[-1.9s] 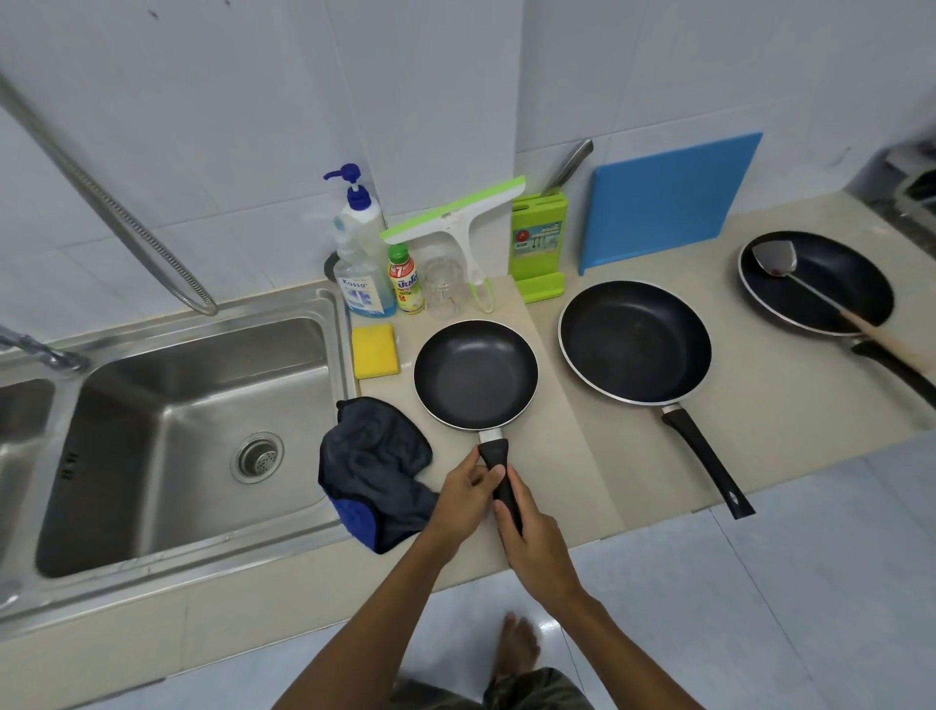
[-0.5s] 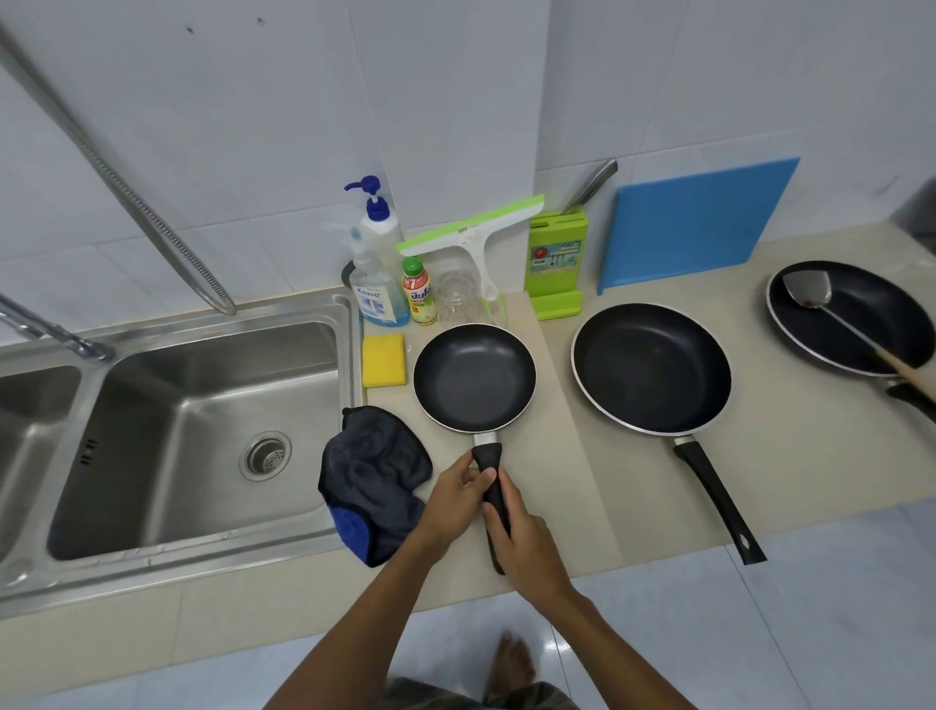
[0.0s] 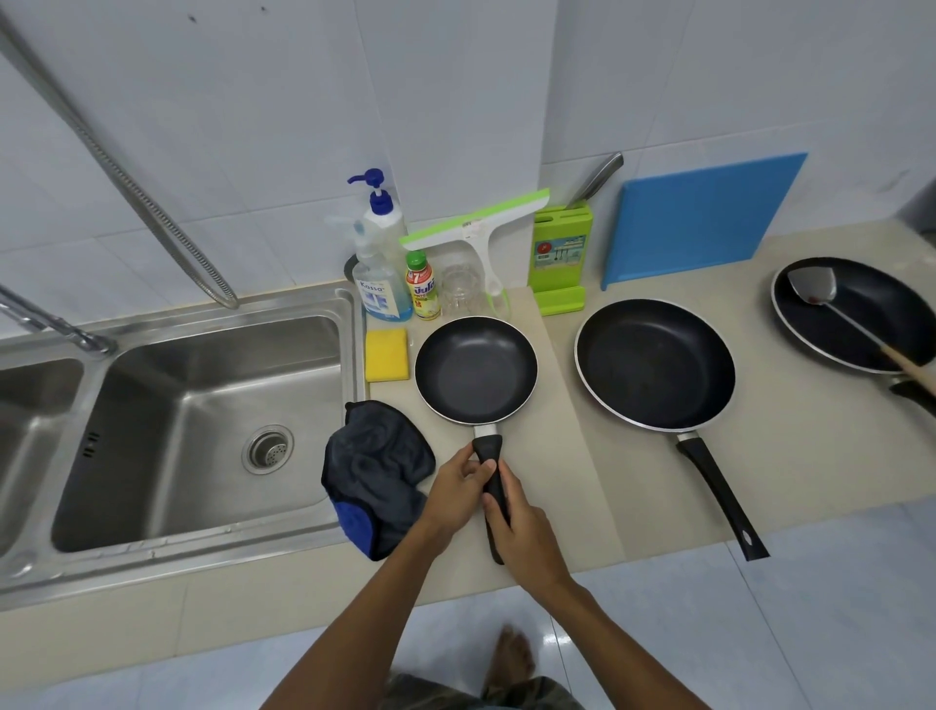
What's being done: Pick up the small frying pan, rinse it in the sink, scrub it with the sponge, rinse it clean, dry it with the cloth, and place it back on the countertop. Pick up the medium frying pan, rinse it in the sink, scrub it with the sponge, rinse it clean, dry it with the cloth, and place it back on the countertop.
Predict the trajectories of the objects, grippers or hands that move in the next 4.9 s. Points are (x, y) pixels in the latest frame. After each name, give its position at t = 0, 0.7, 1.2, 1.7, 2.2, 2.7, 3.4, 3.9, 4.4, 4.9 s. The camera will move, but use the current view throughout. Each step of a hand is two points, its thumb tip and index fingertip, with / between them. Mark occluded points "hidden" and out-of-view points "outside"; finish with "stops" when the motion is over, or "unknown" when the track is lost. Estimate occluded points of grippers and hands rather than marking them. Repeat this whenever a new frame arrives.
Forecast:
medium black frying pan with silver rim: (655, 366) (655, 366) (655, 366) (672, 357) (692, 357) (689, 341) (198, 444) (137, 410) (127, 387) (128, 387)
left hand: (489, 459)/(493, 440) (493, 465)/(474, 444) (638, 493)/(618, 465) (703, 444)/(697, 473) (721, 441)/(734, 466) (717, 456)/(741, 490) (276, 531)/(315, 545) (207, 472)/(238, 491) (190, 457)/(209, 474) (178, 466)/(197, 484)
right hand: (485, 496)/(497, 459) (512, 490)/(525, 452) (669, 500)/(687, 467) (719, 471)/(726, 445) (726, 488)/(731, 458) (705, 525)/(722, 480) (270, 608)/(281, 540) (185, 513)/(184, 467) (154, 492)/(160, 452) (143, 501)/(163, 464)

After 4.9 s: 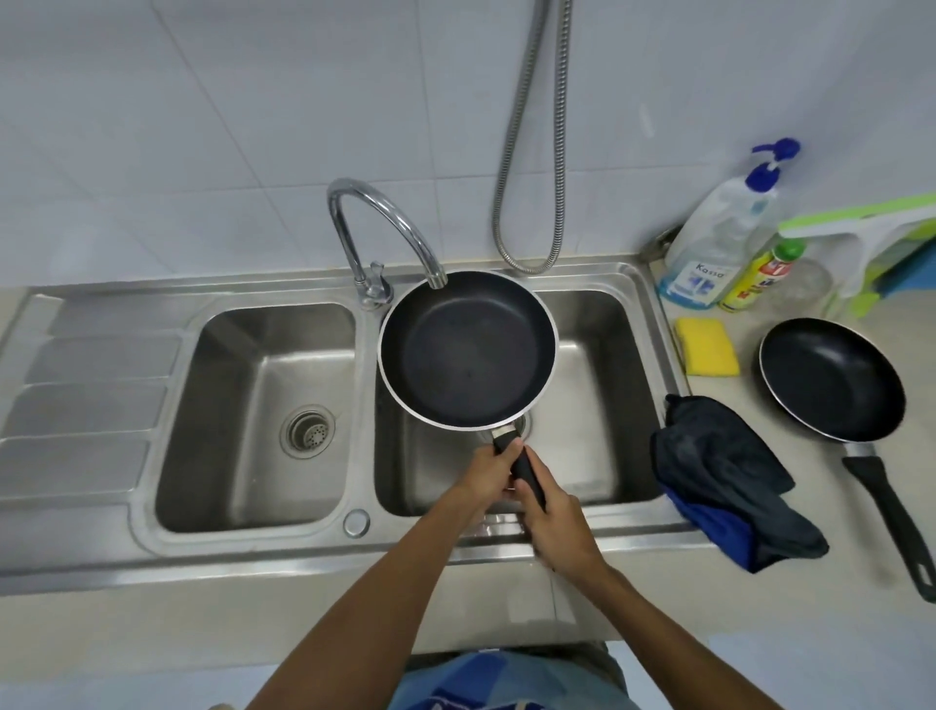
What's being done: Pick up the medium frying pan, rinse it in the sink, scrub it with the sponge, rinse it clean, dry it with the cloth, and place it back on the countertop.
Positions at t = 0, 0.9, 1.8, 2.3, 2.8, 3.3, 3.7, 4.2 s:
medium black frying pan with silver rim: (468, 351) (478, 347) (478, 347) (480, 345) (478, 349) (478, 357) (499, 368) (527, 375)
chrome faucet lever: (376, 277) (378, 276) (379, 300) (382, 294) (376, 276) stops
left hand: (519, 442)/(527, 461) (386, 308)/(385, 273) (408, 355)/(393, 315) (404, 333)/(395, 306) (412, 349)/(404, 328) (535, 437)/(542, 468) (550, 453)/(562, 492) (567, 468)/(578, 514)
right hand: (519, 479)/(524, 441) (519, 480)/(528, 442) (516, 481)/(526, 445) (515, 482)/(526, 446) (515, 484)/(525, 448) (527, 502)/(524, 463) (589, 500)/(567, 478) (687, 354)/(714, 335)

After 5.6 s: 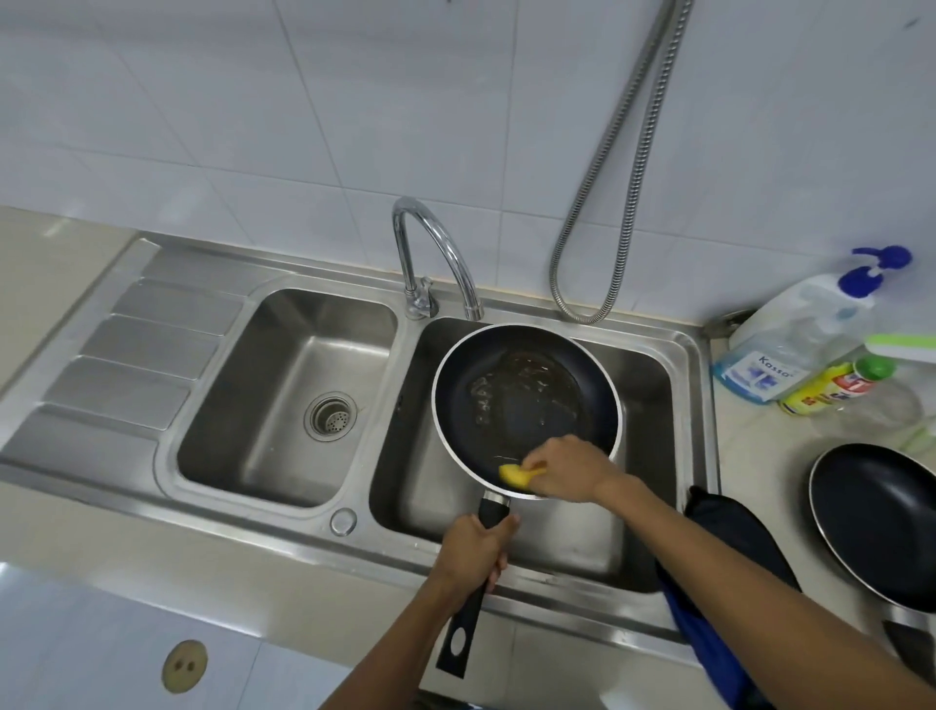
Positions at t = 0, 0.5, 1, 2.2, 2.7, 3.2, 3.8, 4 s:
medium black frying pan with silver rim: (526, 410) (535, 420) (516, 416) (522, 415) (538, 432) (520, 410) stops
yellow sponge: (521, 474) (485, 353) (564, 443) (566, 375) (468, 370) (519, 471) (526, 425) (487, 449)
left hand: (517, 516)/(504, 555) (513, 524)/(503, 561) (504, 518)/(491, 552) (516, 520)/(497, 555) (516, 537)/(498, 576) (510, 509)/(498, 536) (510, 508)/(496, 545) (515, 506)/(506, 539)
right hand: (525, 473)/(531, 479) (482, 376)/(495, 350) (562, 441)/(575, 431) (584, 385)/(583, 371) (480, 391)/(481, 376) (529, 468)/(534, 473) (545, 430)/(537, 419) (501, 446)/(495, 438)

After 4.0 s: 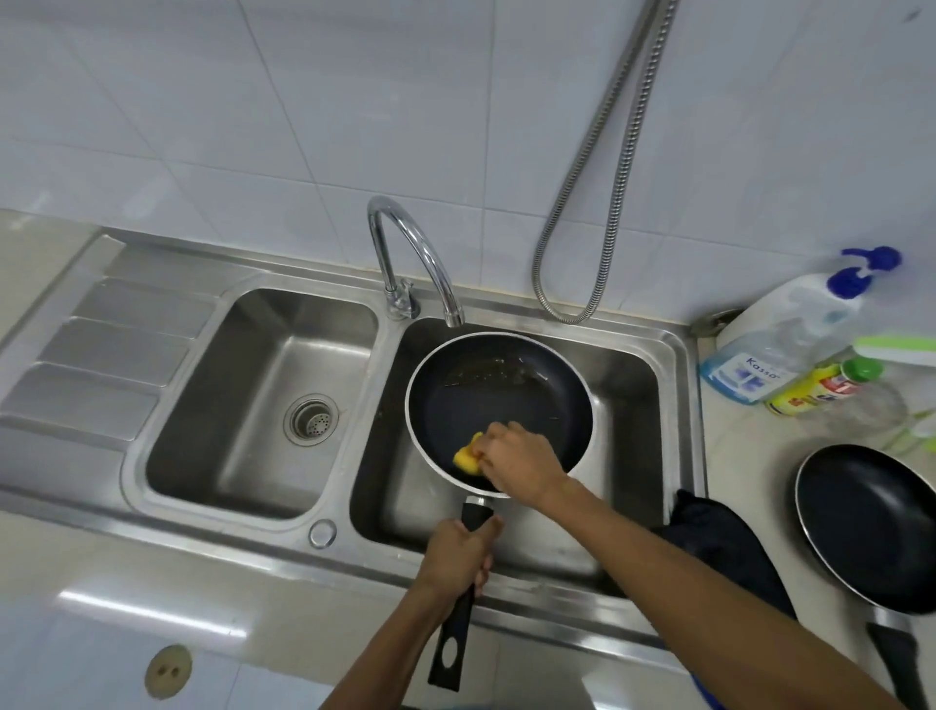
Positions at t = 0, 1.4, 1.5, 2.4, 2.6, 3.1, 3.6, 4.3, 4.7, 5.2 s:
medium black frying pan with silver rim: (500, 414) (523, 431) (524, 434) (528, 451) (516, 453) (518, 453) (515, 446) (529, 443) (530, 463) (569, 470)
yellow sponge: (471, 457) (441, 466) (433, 453) (515, 444) (531, 427) (575, 413) (622, 399) (746, 455) stops
left hand: (499, 517)/(490, 553) (506, 535)/(491, 565) (504, 540)/(493, 567) (513, 557)/(497, 586) (505, 561)/(492, 589) (506, 561)/(496, 593) (506, 553)/(494, 582) (531, 533)/(525, 580) (561, 525)/(565, 579) (588, 524)/(594, 593)
right hand: (485, 453)/(480, 444) (464, 470)/(441, 460) (455, 458)/(431, 447) (522, 462)/(519, 431) (526, 432)/(542, 426) (509, 430)/(521, 454) (610, 412)/(630, 393) (581, 519)/(587, 543) (562, 553)/(533, 605) (595, 600)/(597, 586)

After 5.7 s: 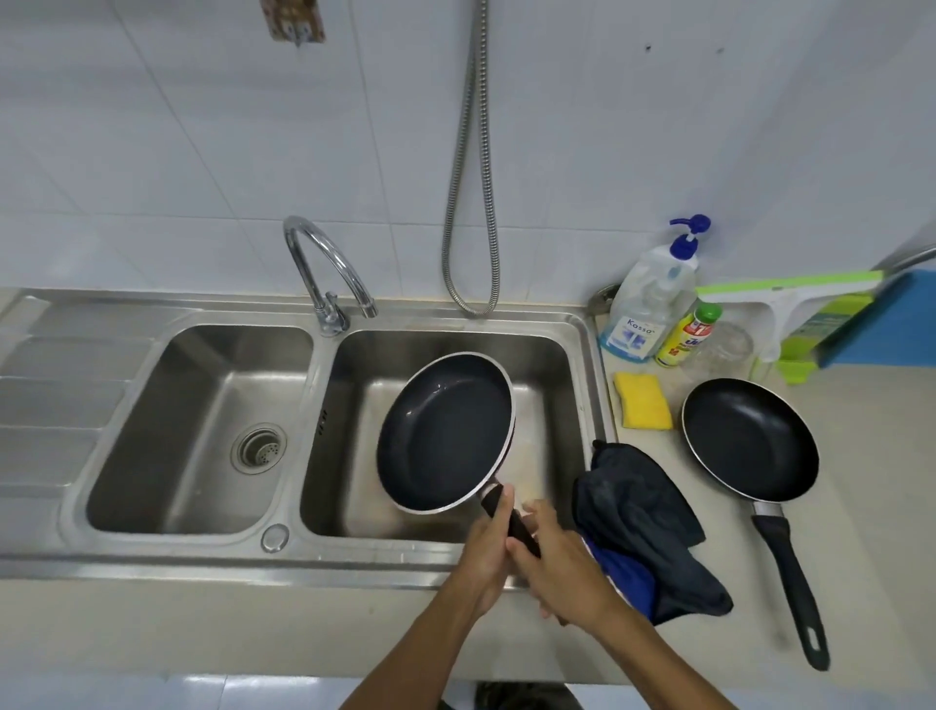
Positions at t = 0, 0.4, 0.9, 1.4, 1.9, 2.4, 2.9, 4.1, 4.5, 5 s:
medium black frying pan with silver rim: (446, 433) (431, 410) (420, 385) (434, 385) (431, 381) (420, 387) (436, 395) (413, 409) (449, 406) (458, 391)
chrome faucet lever: (332, 306) (332, 306) (332, 306) (330, 305) (333, 332) stops
left hand: (515, 489)/(540, 521) (480, 495)/(498, 524) (329, 342)/(315, 358) (333, 322)/(333, 302) (341, 393)/(333, 386) (468, 484)/(472, 514) (476, 494)/(482, 539) (459, 501)/(469, 550) (493, 503)/(503, 548) (515, 505)/(520, 535)
right hand: (509, 538)/(517, 512) (464, 536)/(470, 482) (434, 529)/(448, 482) (446, 529)/(463, 483) (443, 524)/(459, 478) (435, 528)/(442, 486) (444, 543)/(463, 502) (426, 552)/(443, 506) (458, 558)/(480, 505) (494, 581)/(508, 512)

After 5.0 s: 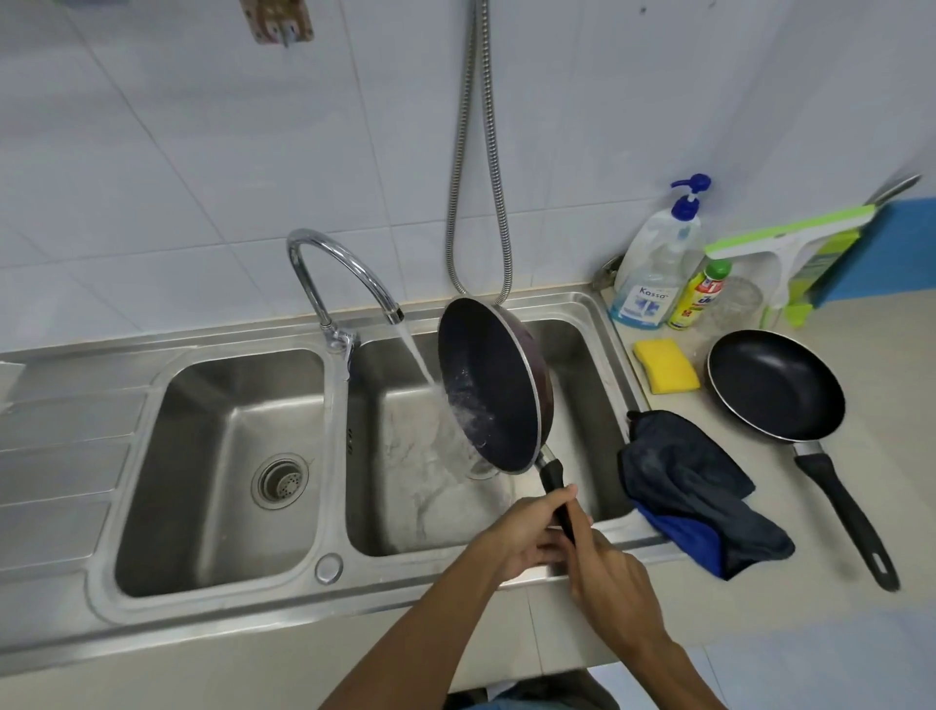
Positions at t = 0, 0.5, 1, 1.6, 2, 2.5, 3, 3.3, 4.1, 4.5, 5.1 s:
medium black frying pan with silver rim: (494, 385) (501, 359) (498, 371) (482, 358) (477, 361) (483, 368) (483, 383) (499, 401) (527, 392) (515, 388) (521, 385)
dark gray and blue cloth: (693, 493) (693, 493) (693, 493) (693, 493) (693, 493) (693, 493) (693, 493) (698, 491) (538, 423) (473, 381) (458, 433)
chrome faucet lever: (347, 348) (347, 348) (347, 348) (339, 315) stops
left hand: (577, 488)/(587, 517) (564, 473)/(563, 507) (383, 385)/(369, 391) (343, 322)/(336, 310) (416, 410)/(412, 403) (543, 438)/(561, 479) (550, 470)/(554, 503) (550, 472)/(551, 524) (552, 511)/(534, 542) (526, 517)/(508, 542) (517, 530)/(505, 539)
right hand: (569, 568)/(570, 496) (559, 554)/(568, 478) (563, 546)/(569, 469) (556, 523)/(561, 458) (579, 517)/(573, 454) (543, 515)/(542, 474) (626, 493)/(615, 480) (647, 485)/(658, 435) (523, 431)/(505, 405) (457, 380)/(448, 352) (428, 408)/(423, 379)

